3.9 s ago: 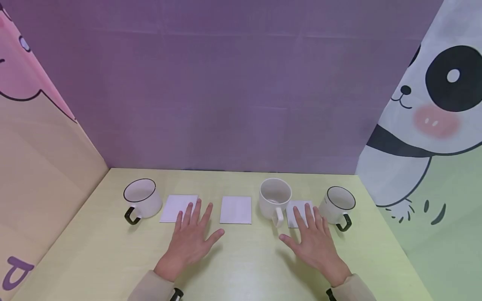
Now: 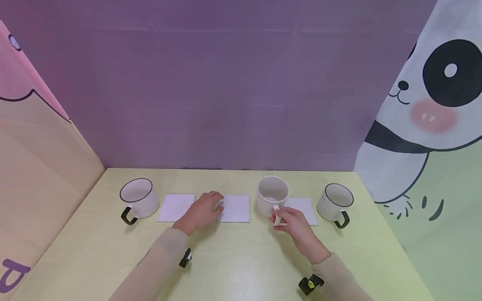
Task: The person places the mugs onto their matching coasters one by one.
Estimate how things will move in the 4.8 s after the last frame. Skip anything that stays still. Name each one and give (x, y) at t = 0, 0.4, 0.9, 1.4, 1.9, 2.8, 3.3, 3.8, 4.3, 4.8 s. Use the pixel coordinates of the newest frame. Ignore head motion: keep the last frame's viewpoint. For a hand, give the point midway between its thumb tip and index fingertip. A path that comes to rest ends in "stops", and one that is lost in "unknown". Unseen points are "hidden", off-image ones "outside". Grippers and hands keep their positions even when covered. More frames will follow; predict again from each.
right hand: (266, 211) (266, 211) (266, 211) (266, 212) (265, 211) (264, 207) (263, 206) (262, 206) (260, 205) (258, 204)

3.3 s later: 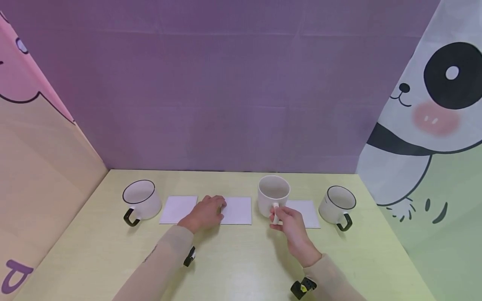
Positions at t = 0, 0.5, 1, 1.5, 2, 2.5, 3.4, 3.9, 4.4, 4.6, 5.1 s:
plain white mug with white handle: (273, 196) (273, 196) (270, 194) (267, 192) (265, 190) (262, 189) (258, 187) (256, 187) (254, 187) stops
right hand: (265, 208) (264, 208) (262, 207) (260, 205) (258, 204) (255, 202) (251, 201) (249, 200) (247, 200) stops

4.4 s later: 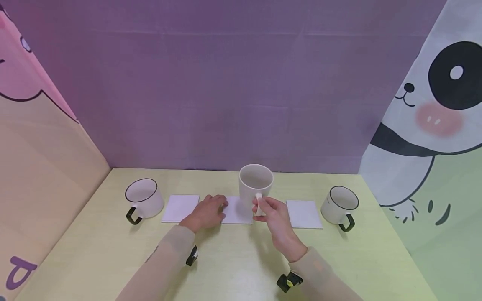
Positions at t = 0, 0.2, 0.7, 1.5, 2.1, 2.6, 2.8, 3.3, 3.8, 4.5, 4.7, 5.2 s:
plain white mug with white handle: (255, 186) (255, 186) (254, 186) (249, 186) (247, 188) (246, 188) (245, 188) (244, 190) (242, 191) (242, 193) stops
right hand: (249, 200) (248, 199) (246, 199) (241, 199) (240, 200) (238, 200) (238, 199) (236, 199) (235, 199) (233, 202) (232, 204) (230, 206)

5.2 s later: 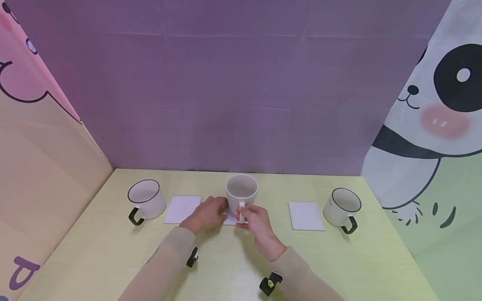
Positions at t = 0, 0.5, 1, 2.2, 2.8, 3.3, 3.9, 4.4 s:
right hand: (232, 207) (231, 211) (231, 211) (241, 212) (255, 213) (263, 212) (273, 213) (282, 216)

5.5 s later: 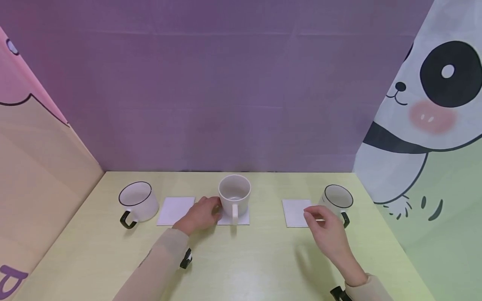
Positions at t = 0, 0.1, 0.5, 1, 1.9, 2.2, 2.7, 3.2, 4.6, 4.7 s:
right hand: (297, 211) (299, 211) (308, 211) (318, 209) (334, 207) (338, 206) (341, 210) (339, 212) (334, 214) (334, 214)

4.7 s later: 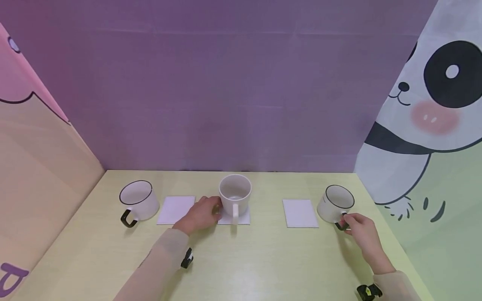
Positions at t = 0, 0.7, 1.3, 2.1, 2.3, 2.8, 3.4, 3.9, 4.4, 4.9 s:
left hand: (217, 208) (217, 210) (214, 205) (210, 189) (213, 186) (220, 185) (228, 183) (237, 185) (243, 187) (249, 185)

